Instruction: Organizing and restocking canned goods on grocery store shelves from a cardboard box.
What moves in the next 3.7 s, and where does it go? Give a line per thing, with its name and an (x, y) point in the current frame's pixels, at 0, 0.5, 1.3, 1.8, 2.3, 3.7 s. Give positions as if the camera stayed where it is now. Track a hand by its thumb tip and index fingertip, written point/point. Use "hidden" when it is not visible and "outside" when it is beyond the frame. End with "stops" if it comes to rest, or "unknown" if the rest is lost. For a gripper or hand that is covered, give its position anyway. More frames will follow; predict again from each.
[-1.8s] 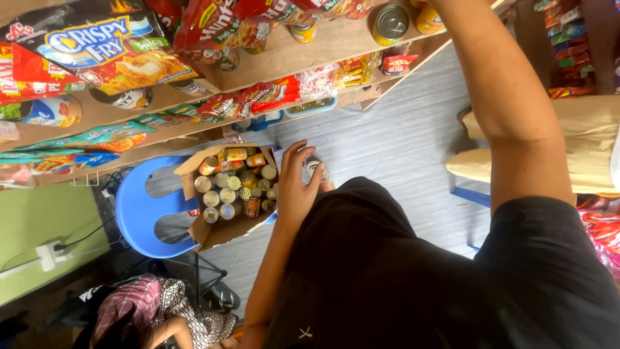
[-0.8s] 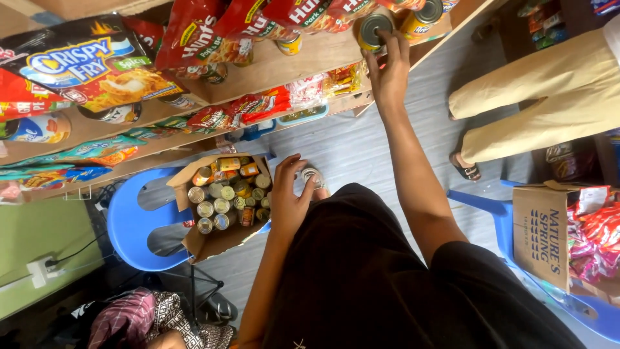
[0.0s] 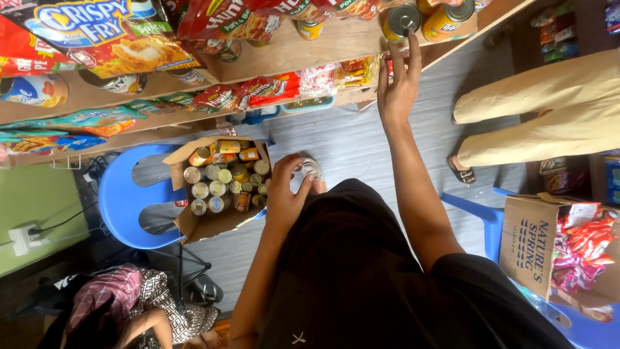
short yellow tin: hidden hidden hidden hidden (225, 178) (335, 166)
left hand: (311, 176)/(302, 158) (294, 182)/(285, 166) (231, 200)/(222, 196) (228, 176)/(229, 180) (224, 180)/(226, 181) (345, 183)/(324, 152)
right hand: (386, 60)/(392, 38) (375, 62)/(376, 44) (240, 215)/(239, 205) (228, 233)/(230, 221) (251, 219)/(250, 203) (344, 174)/(344, 159)

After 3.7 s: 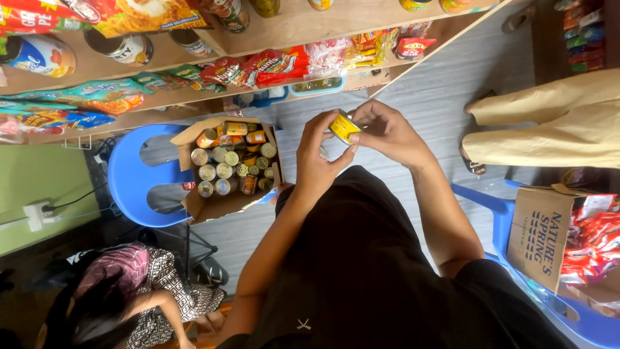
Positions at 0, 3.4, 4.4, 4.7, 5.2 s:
left hand: (354, 145)/(335, 110) (311, 153)/(303, 136) (221, 172)/(218, 170) (226, 165)/(222, 161) (226, 153)/(227, 152)

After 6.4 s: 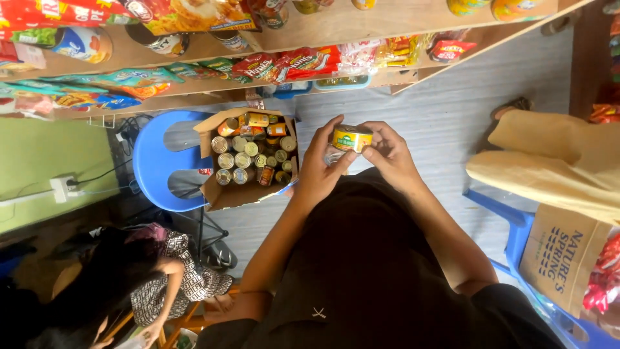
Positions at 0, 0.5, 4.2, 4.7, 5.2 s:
short yellow tin: (352, 139) (366, 140) hidden hidden hidden
left hand: (356, 152)/(342, 117) (376, 157)/(359, 118) (353, 158)/(348, 134) (329, 162)/(324, 159) (257, 169)/(255, 165)
right hand: (363, 150)/(360, 127) (374, 154)/(375, 119) unknown

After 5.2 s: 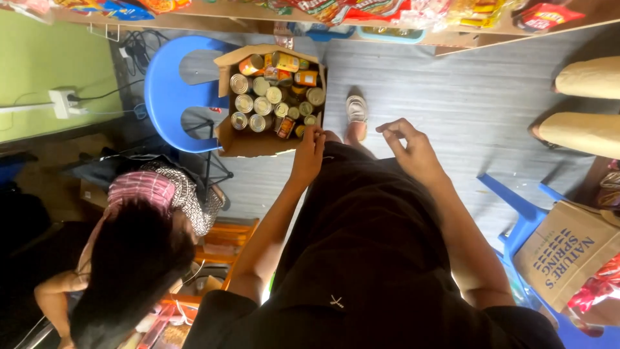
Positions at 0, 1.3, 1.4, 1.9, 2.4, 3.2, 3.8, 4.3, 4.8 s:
short yellow tin: (315, 96) (316, 93) (314, 94) (360, 123) (434, 127) (449, 113) (460, 116) (463, 112) (469, 121)
left hand: (324, 135)/(322, 130) (318, 94)/(309, 77) (314, 91)/(307, 80) (364, 120)/(366, 109) (466, 153)/(469, 123) (492, 142)/(503, 107) (523, 155)/(541, 91) (531, 151)/(536, 89) (529, 162)/(534, 101)
right hand: (386, 133)/(383, 133) (326, 152)/(332, 142) (330, 151)/(334, 142) (373, 150)/(391, 106) (479, 151)/(487, 117) (527, 137)/(523, 105) (519, 146)/(539, 127) (543, 139)/(548, 112) (543, 153)/(563, 105)

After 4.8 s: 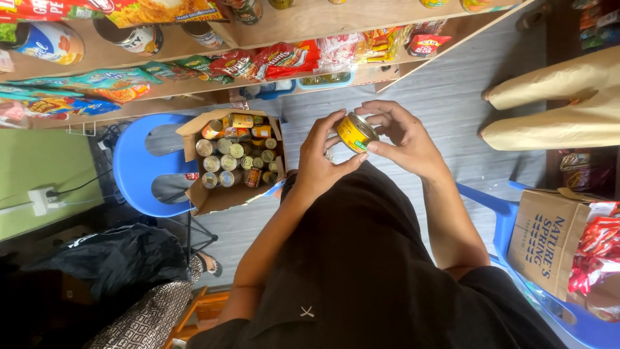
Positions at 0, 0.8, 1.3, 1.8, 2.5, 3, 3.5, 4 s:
short yellow tin: (356, 133) (423, 47) outside outside hidden hidden hidden hidden
left hand: (365, 156)/(344, 110) (340, 148)/(327, 117) (336, 147)/(324, 120) (333, 146)/(323, 120) (328, 146)/(318, 121) (295, 163)/(294, 164) (217, 180)/(220, 176) (203, 169)/(193, 161)

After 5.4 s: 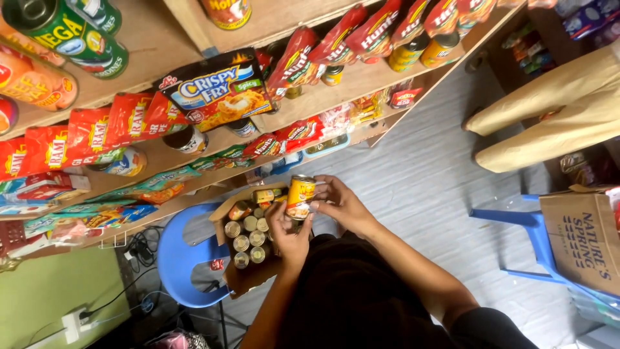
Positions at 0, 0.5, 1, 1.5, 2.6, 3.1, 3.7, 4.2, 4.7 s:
tall yellow can with red lettering: (300, 197) (427, 64) outside outside hidden hidden hidden hidden hidden
left hand: (311, 216)/(284, 202) (359, 177)/(343, 161) (362, 174)/(351, 163) (361, 168)/(350, 159) (303, 229)/(302, 232) (256, 257)/(251, 252) (232, 257)/(229, 253) (219, 267)/(215, 262) (219, 277)/(216, 270)
right hand: (314, 206)/(312, 181) (421, 87)/(451, 31) outside outside (335, 194)/(338, 201) (281, 249)/(281, 244) (261, 260)/(275, 263) (266, 249)/(268, 239) (273, 247)/(273, 239)

